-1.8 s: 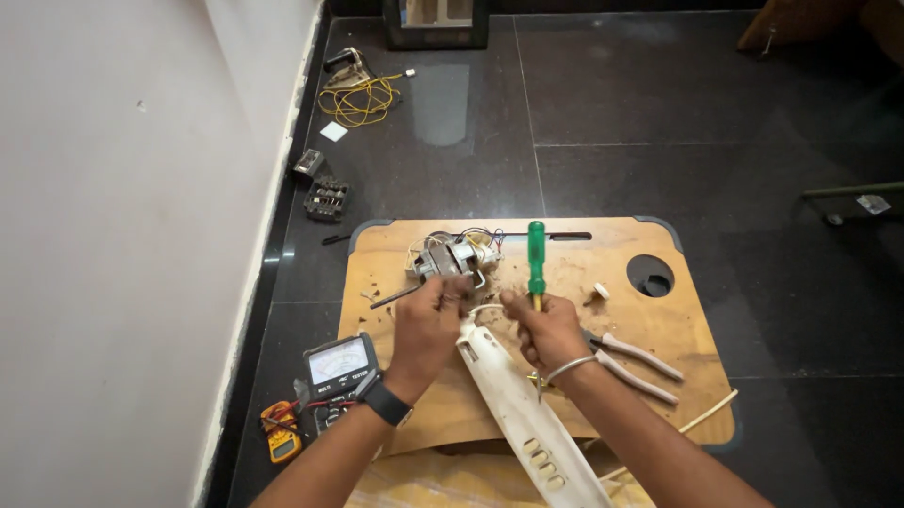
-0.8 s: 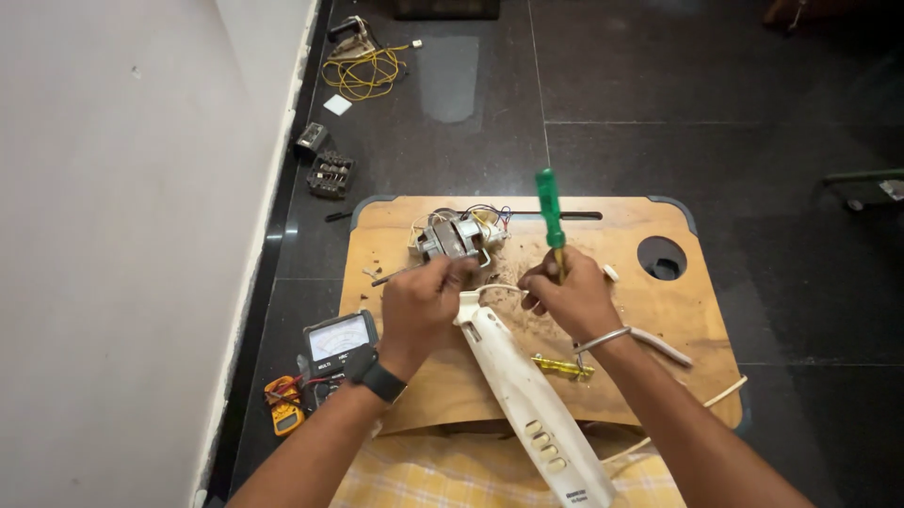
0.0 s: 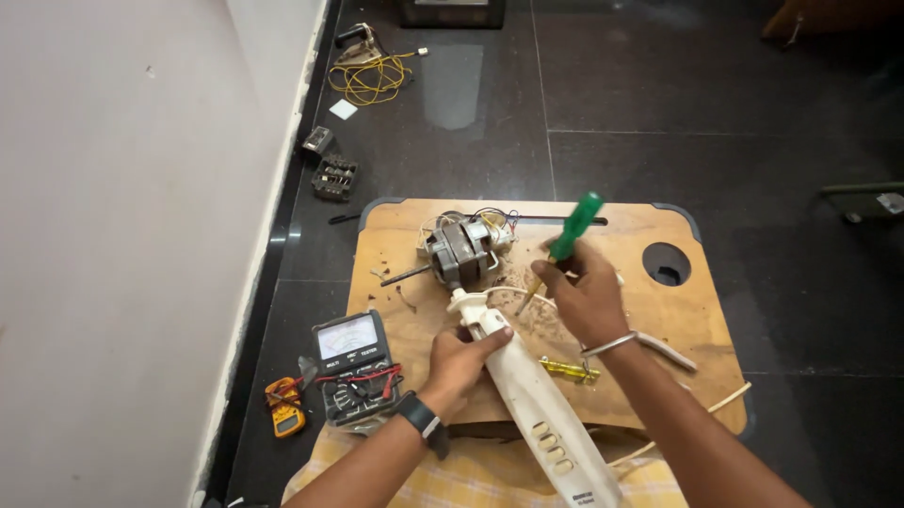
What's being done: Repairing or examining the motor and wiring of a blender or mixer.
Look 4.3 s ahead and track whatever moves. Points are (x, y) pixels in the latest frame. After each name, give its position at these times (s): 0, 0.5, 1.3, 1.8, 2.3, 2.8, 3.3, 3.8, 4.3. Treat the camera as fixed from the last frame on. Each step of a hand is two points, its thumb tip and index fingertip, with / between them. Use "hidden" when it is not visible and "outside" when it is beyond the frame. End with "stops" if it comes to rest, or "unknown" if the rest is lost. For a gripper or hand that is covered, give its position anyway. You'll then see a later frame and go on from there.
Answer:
green-handled screwdriver: (559, 251) (585, 251) (554, 266) (544, 276) (538, 276) (519, 290) (517, 287) (514, 279) (509, 285)
left hand: (506, 332)/(501, 326) (513, 342)/(505, 325) stops
right hand: (538, 265)/(543, 251) (576, 257)/(602, 220) (540, 279)/(566, 242) (531, 290)/(558, 251) (586, 238)/(548, 225) (564, 216)/(549, 243) (552, 205)/(539, 246) (542, 200)/(538, 241) (534, 211)/(549, 254)

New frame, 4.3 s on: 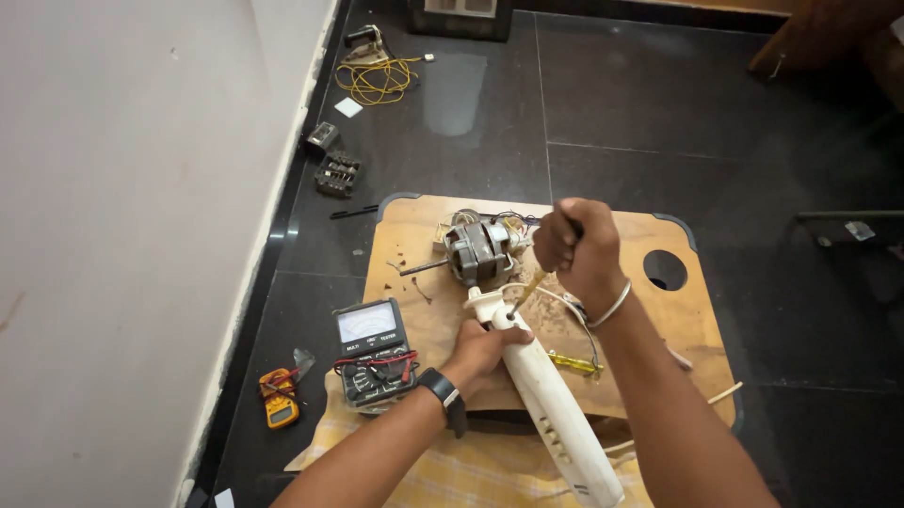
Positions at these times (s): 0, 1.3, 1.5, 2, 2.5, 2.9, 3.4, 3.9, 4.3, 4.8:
green-handled screwdriver: (541, 274) (536, 291) (579, 310) (641, 331) (649, 332) (615, 313) stops
left hand: (529, 337)/(520, 326) (526, 335)/(520, 326) (526, 335)/(520, 328) (525, 335)/(521, 324) (521, 330)/(507, 313) (518, 330)/(490, 313) (530, 328)/(503, 318) (523, 337)/(515, 327) (526, 337)/(494, 312) (528, 339)/(483, 317)
right hand: (569, 206)/(580, 246) (592, 202)/(583, 237) (655, 210)/(632, 253) (599, 305)/(593, 289) (601, 309)/(598, 290) (628, 290)/(622, 283) (622, 294)/(615, 274) (607, 276)/(613, 260) (600, 292)/(611, 276) (594, 299)/(614, 281)

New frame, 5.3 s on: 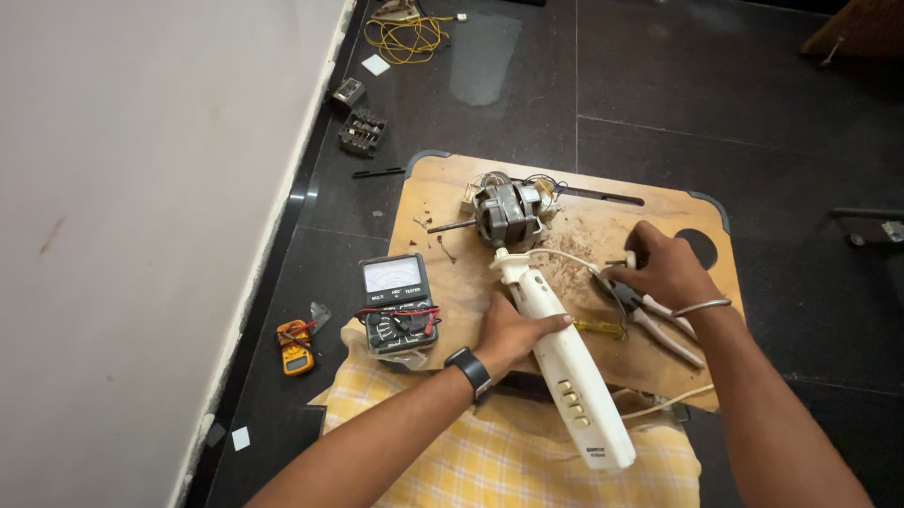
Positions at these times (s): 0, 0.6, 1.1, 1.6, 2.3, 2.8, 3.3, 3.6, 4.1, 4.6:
fan motor with white plastic stand: (544, 309) (540, 304) (537, 310) (540, 315) (536, 295) (540, 298) (536, 296) stops
white screw knob: (627, 260) (571, 259) (551, 277) (537, 288) (538, 275) stops
left hand: (565, 319)/(522, 292) (551, 315)/(532, 288) (555, 331)/(531, 299) (560, 331)/(539, 298) (560, 309)/(546, 287) (551, 308)/(538, 284) (556, 311)/(549, 289) (554, 310)/(552, 292) (555, 312)/(549, 294) (541, 307)/(546, 289)
right hand: (607, 277)/(633, 256) (570, 275)/(560, 248) (559, 296)/(543, 258) (555, 309)/(526, 279) (534, 276)/(567, 289) (532, 269)/(547, 257) (532, 276)/(563, 282) (530, 283)/(549, 266) (527, 272)/(567, 294) (525, 276)/(551, 264)

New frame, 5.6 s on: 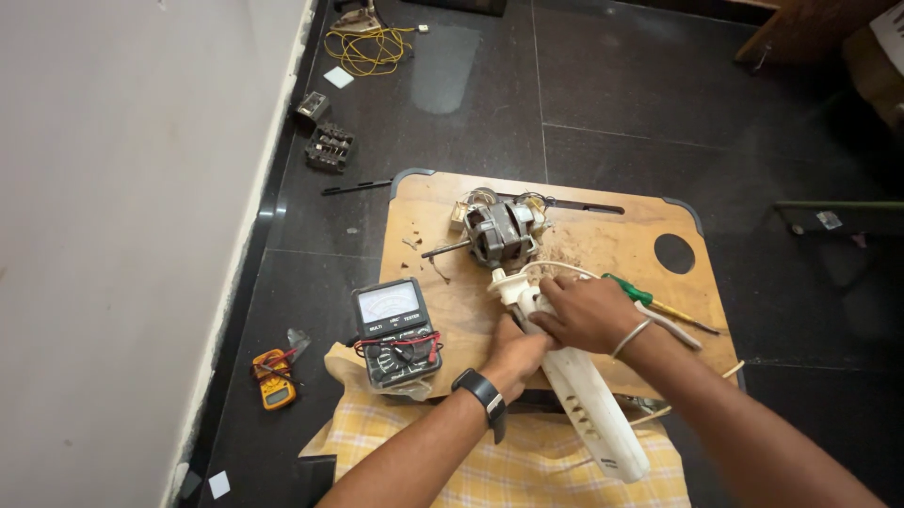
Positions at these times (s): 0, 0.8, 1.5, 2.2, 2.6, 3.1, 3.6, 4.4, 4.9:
fan motor with white plastic stand: (535, 322) (545, 324) (538, 311) (597, 309) (630, 312) (575, 285) (609, 230) (596, 320) (647, 304)
white screw knob: (542, 303) (545, 299) (548, 304) (613, 315) (660, 293) (645, 267) (628, 239) (613, 341) (650, 334)
left hand: (560, 339)/(554, 318) (550, 311)/(531, 298) (518, 256)/(499, 203) (579, 241)/(566, 163) (588, 233)/(561, 147) (577, 202)/(544, 112) (525, 172)/(448, 114) (538, 249)/(501, 177) (641, 281)/(631, 199)
right hand: (530, 316)/(560, 298) (531, 306)/(561, 304) (536, 343)/(561, 316) (573, 335)/(615, 295) (604, 349)/(652, 297) (611, 397)/(614, 326) (711, 310)/(779, 274) unknown

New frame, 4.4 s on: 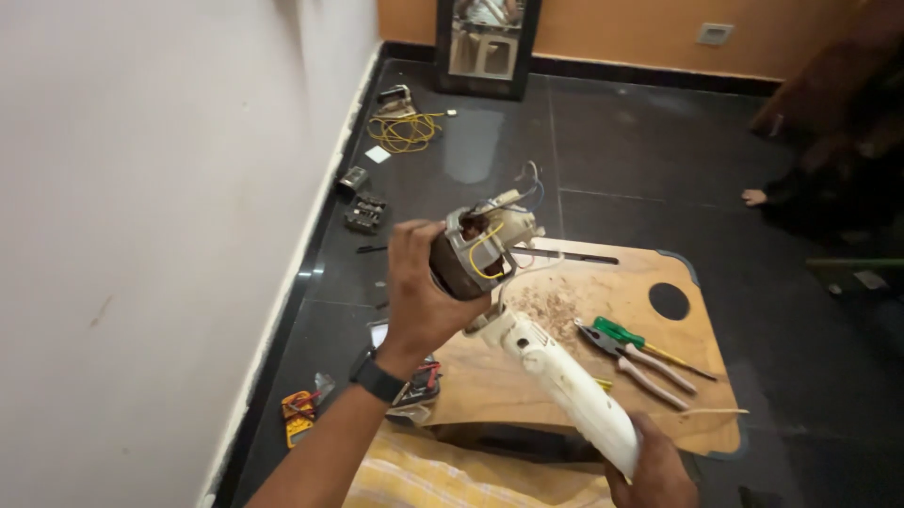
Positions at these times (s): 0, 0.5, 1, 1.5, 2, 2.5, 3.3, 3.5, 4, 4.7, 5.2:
fan motor with white plastic stand: (531, 349) (597, 343) (601, 360) (586, 356) (583, 362) (574, 368) (559, 371) (547, 366) (537, 359) (550, 361) (541, 360)
white screw knob: (534, 363) (592, 368) (600, 385) (589, 369) (577, 382) (571, 390) (564, 393) stops
small beige capacitor: (458, 265) (458, 265) (458, 265) (458, 265) (458, 265) (458, 265) (458, 265) (458, 265) (463, 257) (513, 285) hidden
left hand: (487, 289)/(448, 231) (567, 315)/(526, 245) (557, 339)/(518, 273) (531, 343)/(493, 300) (527, 351)/(485, 309) (517, 363)/(472, 308) (513, 381)/(495, 296) (518, 375)/(493, 294) (517, 369)/(502, 290) (509, 372)/(516, 303) (517, 350)/(514, 319)

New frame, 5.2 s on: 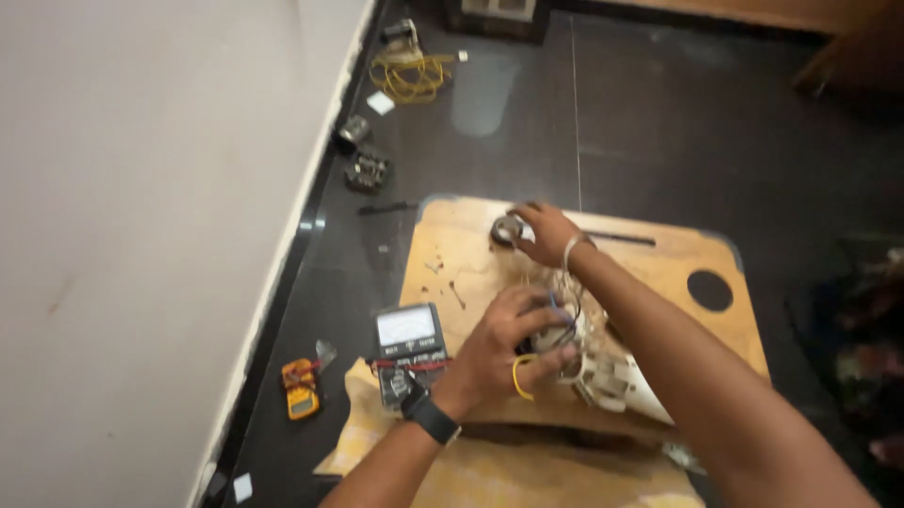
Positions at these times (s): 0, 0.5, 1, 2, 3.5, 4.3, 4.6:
fan motor with white plastic stand: (600, 375) (605, 369) (611, 373) (640, 379) (617, 359) (620, 368) (621, 371)
black electrical tape roll: (506, 230) (521, 245) (605, 275) (615, 274) (615, 274) (615, 274) hidden
left hand: (571, 362)/(565, 322) (527, 298)/(543, 296) (507, 281)/(517, 287) (531, 306)/(533, 287) (541, 296)/(541, 274) (539, 290)/(546, 283) (539, 290)/(543, 281)
right hand: (518, 244)/(512, 214) (533, 252)/(533, 239) (602, 286)/(614, 270) (534, 305)/(537, 295) (549, 251)/(547, 224) (581, 267)/(581, 254) (555, 283)/(545, 269)

